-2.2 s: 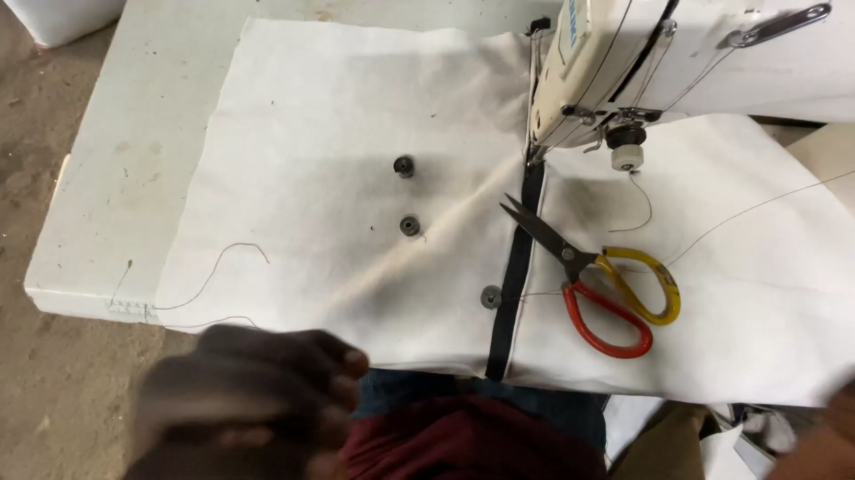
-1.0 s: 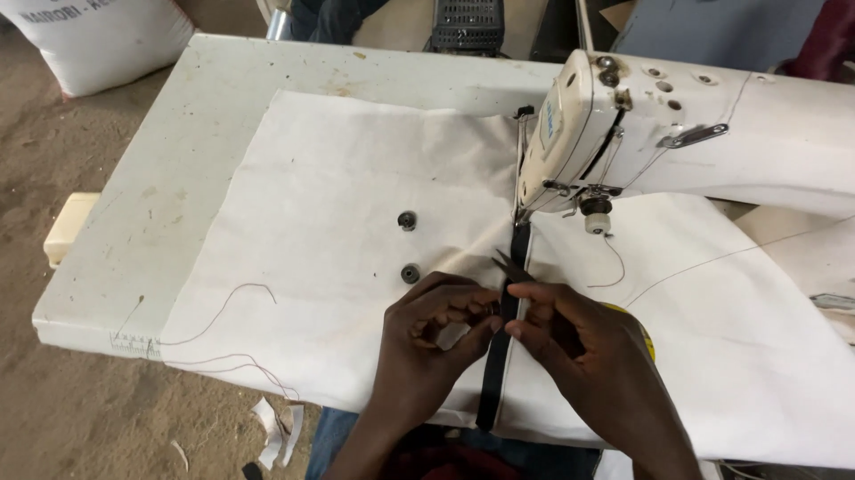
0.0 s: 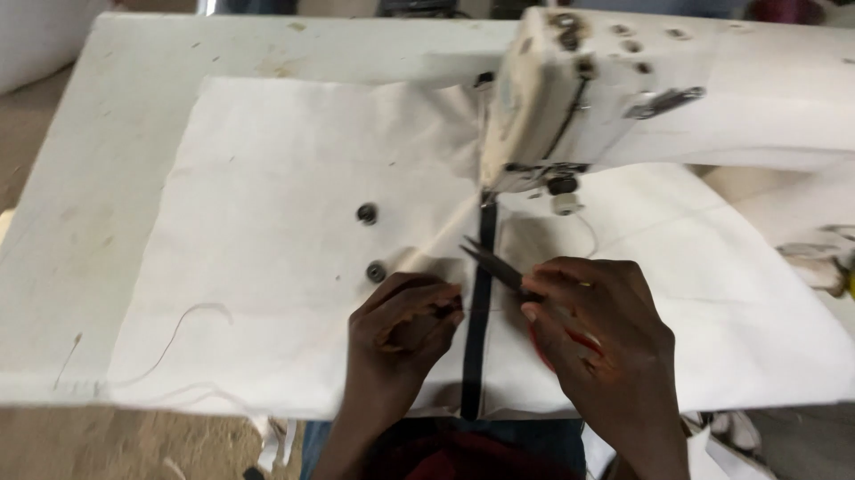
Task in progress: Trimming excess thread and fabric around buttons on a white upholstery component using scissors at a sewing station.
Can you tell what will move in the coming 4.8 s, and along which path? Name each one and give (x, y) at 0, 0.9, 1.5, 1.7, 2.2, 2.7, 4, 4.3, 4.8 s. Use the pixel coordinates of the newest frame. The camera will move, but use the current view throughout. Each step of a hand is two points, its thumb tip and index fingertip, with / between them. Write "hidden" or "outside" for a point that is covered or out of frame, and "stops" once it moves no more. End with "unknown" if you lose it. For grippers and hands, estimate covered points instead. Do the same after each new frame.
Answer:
metal bobbin with maroon thread: (456, 304) (479, 306) (469, 305) (469, 307) (456, 306) (405, 309) (464, 311) (458, 312) (456, 311)
left hand: (464, 314)/(461, 291) (454, 317)/(463, 293) (447, 302)/(453, 292) (448, 308)/(450, 291) (433, 312)/(440, 291) (381, 311)/(382, 279) (470, 321)/(466, 300) (460, 317)/(459, 299) (462, 316)/(460, 297)
right hand: (534, 303)/(533, 281) outside outside outside outside outside (707, 340)/(715, 308) (468, 333)/(476, 308) (483, 338)/(482, 341)

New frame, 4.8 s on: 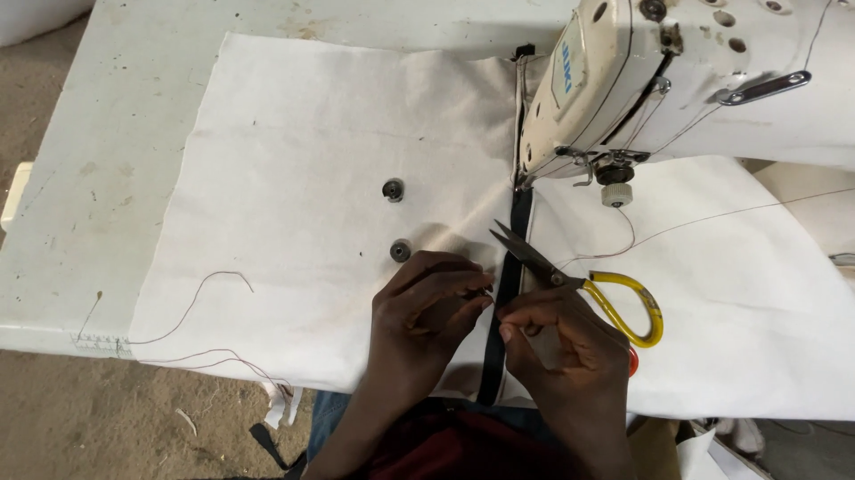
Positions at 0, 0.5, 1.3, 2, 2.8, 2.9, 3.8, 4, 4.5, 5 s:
metal bobbin with maroon thread: (486, 293) (484, 292) (479, 288) (480, 293) (467, 285) (464, 283) (474, 293) (478, 295) (487, 303) (475, 304)
left hand: (489, 298)/(490, 279) (486, 298)/(484, 277) (478, 297)/(481, 272) (483, 304)/(481, 279) (461, 291)/(459, 282) (462, 291)/(461, 281) (462, 297)/(469, 301) (461, 297)/(469, 302) (475, 314)/(473, 315) (467, 318)/(461, 312)
right hand: (509, 322)/(508, 326) (492, 309)/(498, 295) (488, 304)/(489, 302) (479, 305)/(480, 306) (472, 306)/(475, 278) (482, 304)/(480, 292) (489, 291)/(480, 281) (482, 301)/(479, 287) (493, 306)/(500, 293) (487, 305)/(480, 297)

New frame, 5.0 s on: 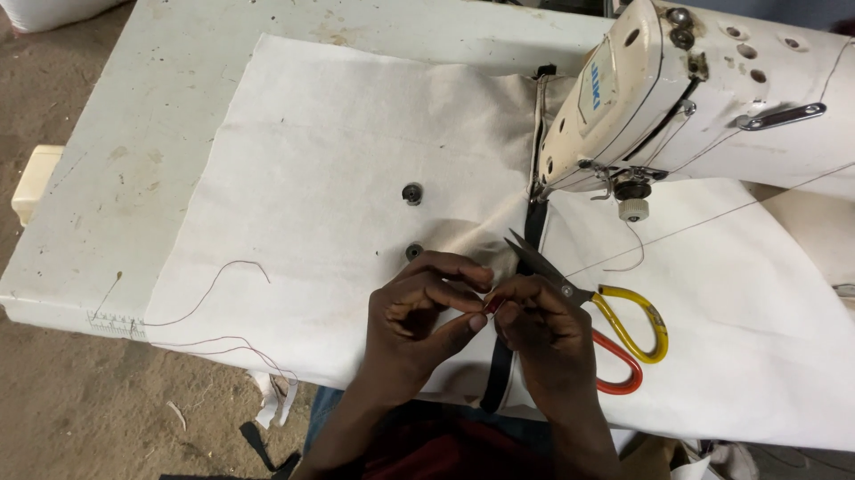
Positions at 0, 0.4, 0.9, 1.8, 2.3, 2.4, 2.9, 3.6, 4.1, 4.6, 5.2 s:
left hand: (486, 315)/(482, 309) (482, 309)/(481, 305) (482, 303)/(481, 293) (487, 305)/(488, 307) (481, 296)/(488, 300) (482, 296)/(490, 299) (478, 298)/(486, 300) (495, 314)/(497, 286) (495, 318)/(503, 289) (492, 319)/(498, 301) (495, 324)/(505, 295)
right hand: (501, 307)/(494, 299) (496, 301)/(505, 278) (489, 306)/(499, 275) (501, 311)/(507, 288) (486, 327)/(495, 301) (488, 326)/(496, 301) (486, 322)/(490, 301) (488, 312)/(502, 298) (496, 312)/(499, 307) (497, 312)/(501, 308) (501, 315)/(511, 320)

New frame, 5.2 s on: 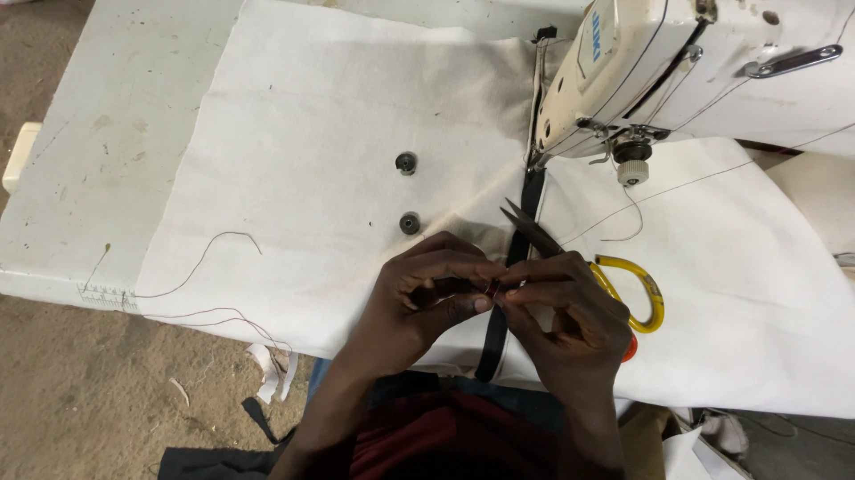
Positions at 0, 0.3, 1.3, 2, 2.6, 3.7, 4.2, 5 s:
metal bobbin with maroon thread: (493, 289) (491, 289) (477, 275) (495, 303) (479, 144) (495, 266) (509, 273) (562, 279)
left hand: (493, 300)/(504, 271) (492, 301)/(501, 279) (481, 279)/(481, 264) (487, 302)/(496, 291) (477, 136)/(480, 127) (473, 285)/(475, 238) (494, 292)/(492, 252) (553, 298)/(551, 270)
right hand: (499, 291)/(510, 296) (507, 285)/(517, 286) (480, 289)/(489, 304) (510, 282)/(507, 279) (501, 183)/(505, 192) (536, 266)/(543, 298) (521, 249)/(570, 274) (587, 271)/(616, 282)

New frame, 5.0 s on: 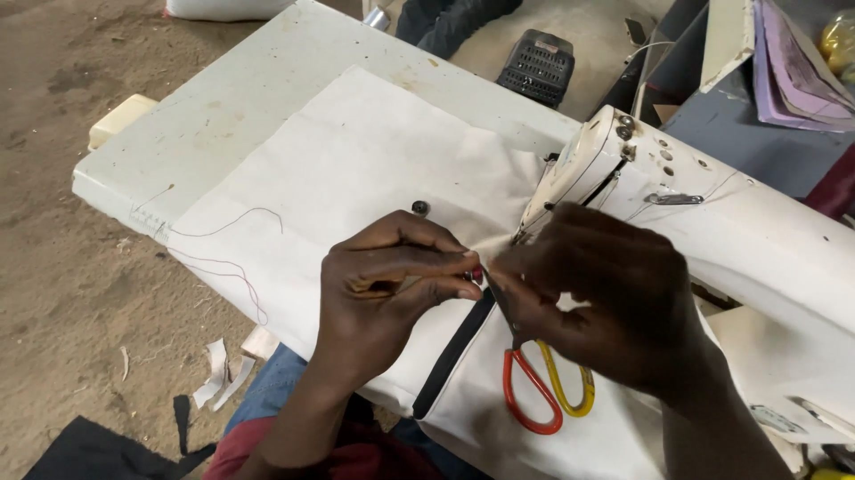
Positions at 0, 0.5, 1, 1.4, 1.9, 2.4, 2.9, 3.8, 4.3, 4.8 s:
metal bobbin with maroon thread: (476, 273) (475, 277) (477, 275) (456, 256) (448, 286) (420, 321) (490, 308) (474, 289) (486, 301) (486, 284)
left hand: (466, 284)/(470, 266) (462, 277)/(469, 264) (460, 278)/(470, 261) (448, 264)/(452, 244) (456, 306)/(451, 276) (419, 337)/(420, 304) (498, 326)/(496, 297) (462, 295)/(470, 274) (483, 308)/(484, 281) (480, 288)/(482, 271)
right hand: (493, 274)/(509, 285) (478, 261)/(496, 276) (479, 259)/(496, 277) (469, 277)/(490, 295) (489, 288)/(484, 286) (606, 379)/(571, 302) (505, 339)/(482, 267) (496, 268)/(502, 280) (498, 285)/(505, 294) (498, 294)/(502, 302)

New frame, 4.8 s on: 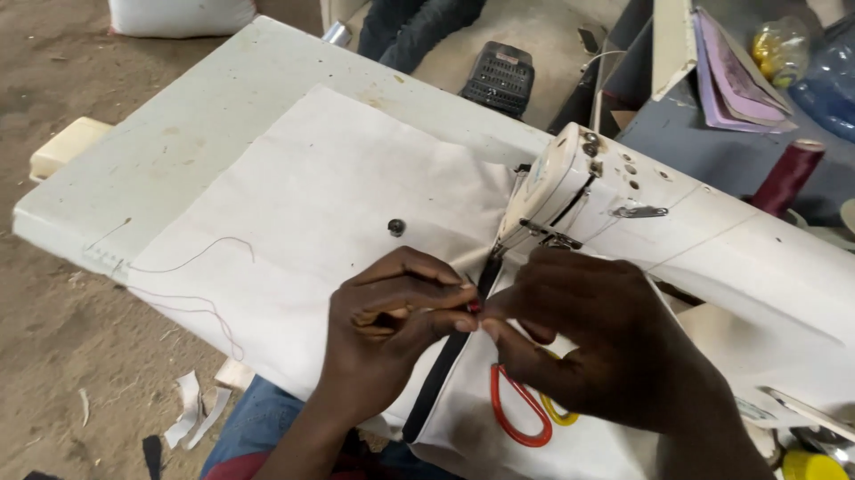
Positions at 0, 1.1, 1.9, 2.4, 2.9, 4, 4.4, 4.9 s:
metal bobbin with maroon thread: (473, 308) (460, 300) (444, 280) (441, 278) (453, 286) (468, 306) (450, 284) (437, 281)
left hand: (467, 313)/(468, 295) (458, 307)/(461, 287) (444, 293)/(438, 277) (444, 290)/(438, 279) (440, 290)/(449, 280) (461, 311)/(460, 294) (448, 291)/(448, 282) (441, 293)/(435, 275)
right hand: (486, 319)/(491, 326) (478, 297)/(501, 322) (471, 316)/(486, 334) (465, 310)/(481, 327) (469, 306)/(491, 323) (487, 287)/(488, 300) (473, 311)/(493, 334) (468, 309)/(481, 329)

